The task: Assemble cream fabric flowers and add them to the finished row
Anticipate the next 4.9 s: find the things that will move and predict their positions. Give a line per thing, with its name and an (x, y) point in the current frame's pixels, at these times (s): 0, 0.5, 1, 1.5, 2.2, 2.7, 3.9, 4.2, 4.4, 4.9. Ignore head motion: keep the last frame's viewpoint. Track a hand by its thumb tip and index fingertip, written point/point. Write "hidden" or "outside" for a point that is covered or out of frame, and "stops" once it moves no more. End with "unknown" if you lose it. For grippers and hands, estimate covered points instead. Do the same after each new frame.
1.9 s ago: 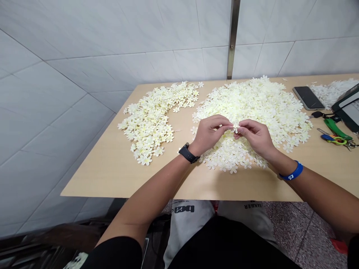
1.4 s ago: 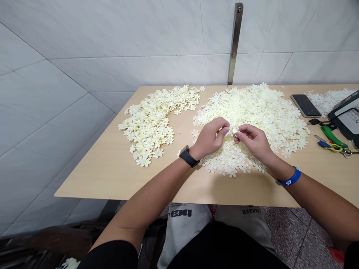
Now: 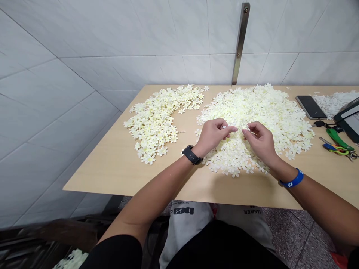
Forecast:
cream fabric flower: (245, 129) (245, 128) (242, 130) (238, 132) (239, 133) (238, 130) stops
left hand: (238, 128)/(227, 134) (229, 123)/(232, 123) (239, 131)/(240, 130) (236, 129)/(236, 133) (235, 129)/(237, 133) (232, 126)/(232, 128) (235, 128)/(236, 133) (232, 126)/(232, 129) (232, 126)/(232, 129) (234, 128)/(235, 130)
right hand: (242, 130)/(246, 132) (243, 129)/(245, 131) (239, 131)/(242, 132) stops

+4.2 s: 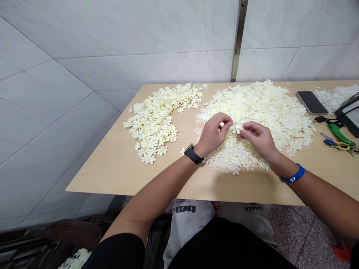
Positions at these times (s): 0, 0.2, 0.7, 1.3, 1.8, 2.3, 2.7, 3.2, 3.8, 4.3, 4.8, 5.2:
cream fabric flower: (238, 129) (238, 128) (239, 127) (249, 123) (250, 122) (251, 123) (250, 123) (249, 123) (242, 128) (236, 129) stops
left hand: (231, 123)/(231, 126) (231, 124)/(231, 127) (233, 126)/(234, 128) (235, 132)/(229, 133) (227, 126)/(227, 131) (228, 123)/(226, 131) (232, 144)/(232, 140) (230, 132)/(232, 132) (237, 131)/(242, 132) (244, 134)/(234, 136) (238, 130)/(239, 131) (241, 131)/(232, 133)
right hand: (239, 131)/(241, 130) (240, 131)/(241, 130) (240, 130)/(241, 129) (246, 123)/(250, 123) (249, 122)/(252, 123) (252, 121)/(252, 123) (251, 122)/(251, 123) (248, 123)/(250, 124) (242, 130)/(249, 129) (238, 132)/(239, 131) (238, 132)/(239, 134) (236, 133)/(240, 135)

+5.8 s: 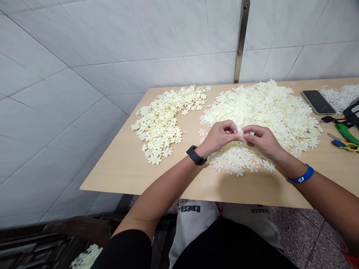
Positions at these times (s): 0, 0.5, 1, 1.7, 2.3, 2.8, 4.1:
cream fabric flower: (241, 134) (243, 136) (246, 127) (252, 125) (253, 126) hidden (246, 128)
left hand: (250, 140)/(235, 136) (248, 132)/(236, 138) (242, 130)/(243, 127) (240, 127)/(234, 131) (246, 146)/(255, 147) (242, 139)/(252, 131) (240, 128)/(237, 131)
right hand: (242, 136)/(242, 135) (245, 136)/(246, 137) (247, 127)/(250, 130) (251, 126)/(251, 129) (250, 128)/(249, 121) (242, 133)/(243, 135) (246, 127)/(250, 127)

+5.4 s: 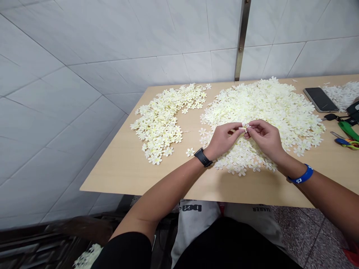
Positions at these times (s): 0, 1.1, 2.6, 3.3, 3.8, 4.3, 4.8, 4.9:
left hand: (244, 130)/(245, 129) (244, 129)/(244, 127) (241, 126)/(236, 130) (242, 130)/(242, 132) (242, 130)/(243, 133) (245, 130)/(245, 132) (244, 130)/(240, 137) (244, 129)/(239, 136)
right hand: (246, 129)/(248, 128) (246, 128)/(249, 128) (249, 124)/(252, 124) (245, 129)/(247, 129) (242, 132)/(247, 130) (244, 128)/(247, 131) (238, 137)/(245, 131) (241, 133)/(245, 131)

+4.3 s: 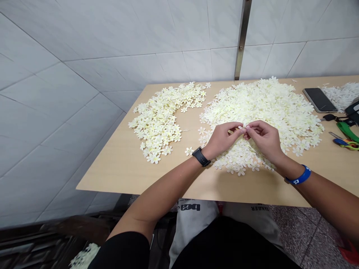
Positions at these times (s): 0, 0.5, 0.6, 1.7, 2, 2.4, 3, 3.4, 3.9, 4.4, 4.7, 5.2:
left hand: (244, 130)/(244, 131) (243, 130)/(240, 136) (243, 129)/(238, 136) (242, 124)/(233, 131) (240, 126)/(239, 124) (202, 110)/(205, 108) (198, 107)/(196, 105) (198, 104)/(201, 107) (255, 135)/(248, 129) (242, 127)/(245, 128) (246, 132)/(247, 131) (244, 130)/(247, 132)
right hand: (244, 128)/(247, 131) (238, 137)/(244, 130) (240, 133)/(245, 131) (248, 125)/(251, 128) (248, 125)/(251, 129) (254, 126)/(248, 115) (249, 130)/(243, 121) (251, 129)/(245, 121) (248, 130)/(250, 131) (244, 128)/(245, 132) (247, 131)/(246, 136) (251, 129)/(246, 134)

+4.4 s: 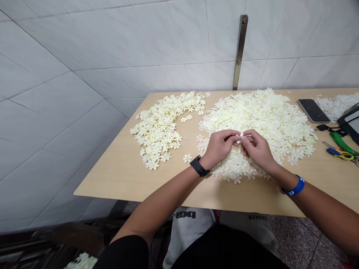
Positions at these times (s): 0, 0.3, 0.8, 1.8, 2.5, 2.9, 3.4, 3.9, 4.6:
cream fabric flower: (241, 136) (243, 139) (243, 138) (240, 140) (243, 138) (240, 140) (242, 138) (239, 145) (241, 140)
left hand: (238, 137)/(241, 137) (242, 141)/(243, 140) (240, 140)/(243, 141) (242, 142)/(240, 145) (239, 139)/(246, 138) (242, 144)/(238, 148) (242, 141)/(241, 145) (243, 149)/(239, 150) (242, 141)/(240, 147)
right hand: (240, 138)/(241, 141) (243, 140)/(242, 145) (247, 138)/(242, 143) (243, 142)/(242, 145) (244, 138)/(242, 138) (241, 142)/(240, 145) (241, 141)/(243, 140) (243, 146)/(237, 147) (242, 142)/(244, 148)

